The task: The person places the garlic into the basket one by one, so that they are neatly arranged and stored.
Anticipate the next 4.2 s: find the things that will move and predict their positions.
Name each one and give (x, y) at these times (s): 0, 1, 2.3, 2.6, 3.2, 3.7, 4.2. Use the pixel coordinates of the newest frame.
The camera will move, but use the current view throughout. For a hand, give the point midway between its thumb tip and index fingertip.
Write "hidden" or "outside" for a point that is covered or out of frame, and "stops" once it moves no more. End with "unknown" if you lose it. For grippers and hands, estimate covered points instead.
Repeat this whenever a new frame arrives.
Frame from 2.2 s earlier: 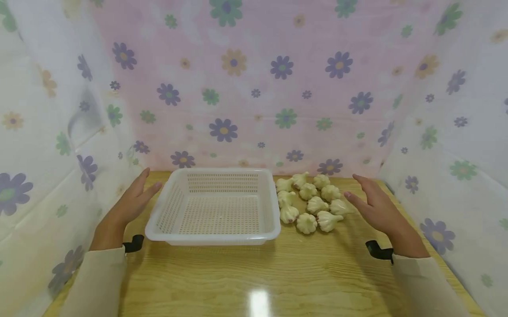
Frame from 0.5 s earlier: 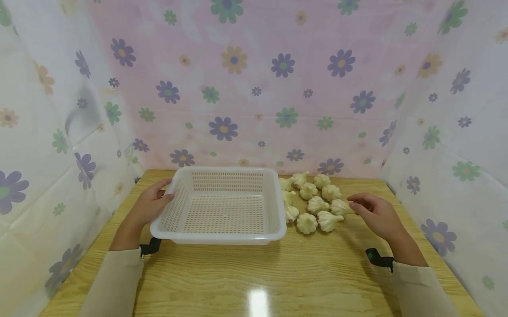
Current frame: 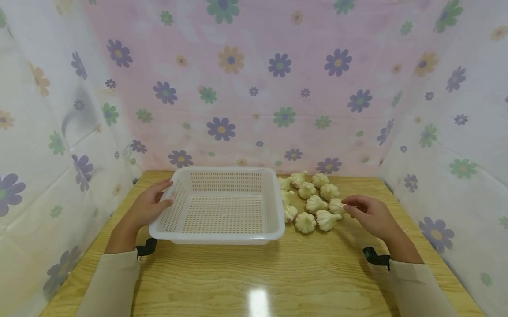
garlic bulb: (325, 220) (325, 220) (326, 221) (325, 220) (325, 218) (331, 212) (329, 209)
right hand: (349, 205) (342, 214) (337, 220) (333, 220) (332, 218) (338, 212) (336, 207)

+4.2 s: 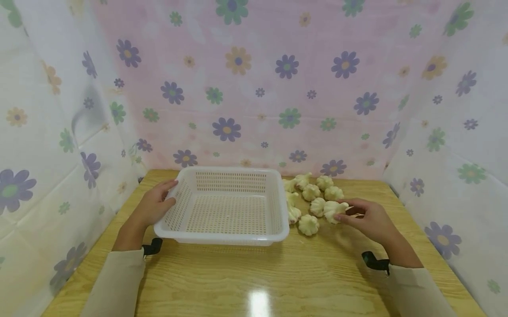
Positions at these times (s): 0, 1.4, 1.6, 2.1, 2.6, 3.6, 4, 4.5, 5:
garlic bulb: (333, 211) (297, 183) (292, 181) (278, 173) (259, 170) (221, 177) (215, 184) (206, 190) (204, 192)
right hand: (341, 210) (306, 183) (300, 180) (284, 171) (263, 168) (224, 175) (219, 182) (212, 188) (210, 191)

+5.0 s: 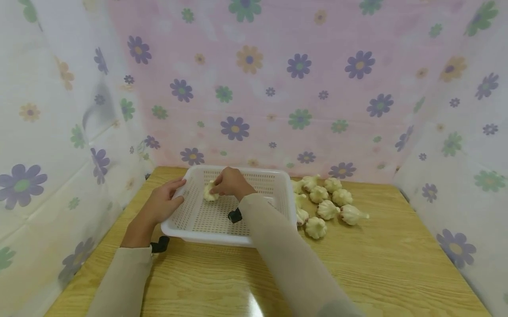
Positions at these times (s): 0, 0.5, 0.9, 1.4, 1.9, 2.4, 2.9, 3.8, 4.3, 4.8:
right hand: (216, 190) (215, 189) (217, 189) (215, 191) (215, 189) (217, 192) (225, 183) (256, 188) (278, 192) (309, 197)

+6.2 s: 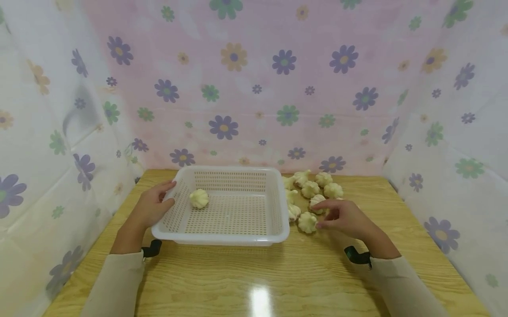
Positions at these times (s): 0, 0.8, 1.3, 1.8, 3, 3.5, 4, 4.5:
garlic bulb: (307, 223) (307, 222) (308, 221) (310, 211) (297, 186) (286, 182) (266, 181) (250, 178)
right hand: (319, 218) (315, 222) (317, 219) (319, 211) (308, 188) (293, 182) (273, 180) (257, 177)

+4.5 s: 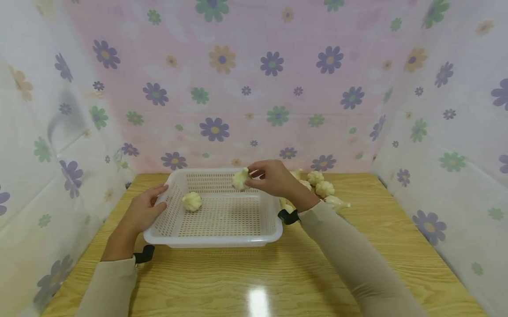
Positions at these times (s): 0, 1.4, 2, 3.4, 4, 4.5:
garlic bulb: (240, 179) (216, 186) (213, 191) (209, 199) stops
right hand: (249, 178) (223, 183) (220, 189) (217, 197) stops

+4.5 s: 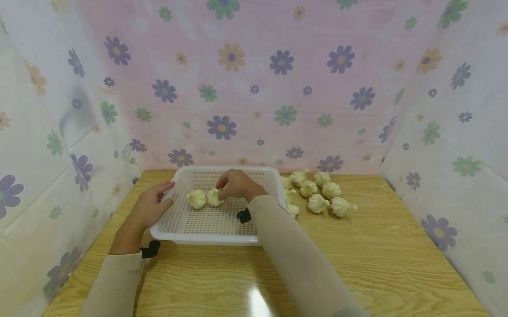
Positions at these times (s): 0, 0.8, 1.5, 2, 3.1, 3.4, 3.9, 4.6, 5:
right hand: (222, 196) (219, 191) (217, 181) (222, 176) (277, 189) (289, 188) (301, 191) (295, 208) (293, 210)

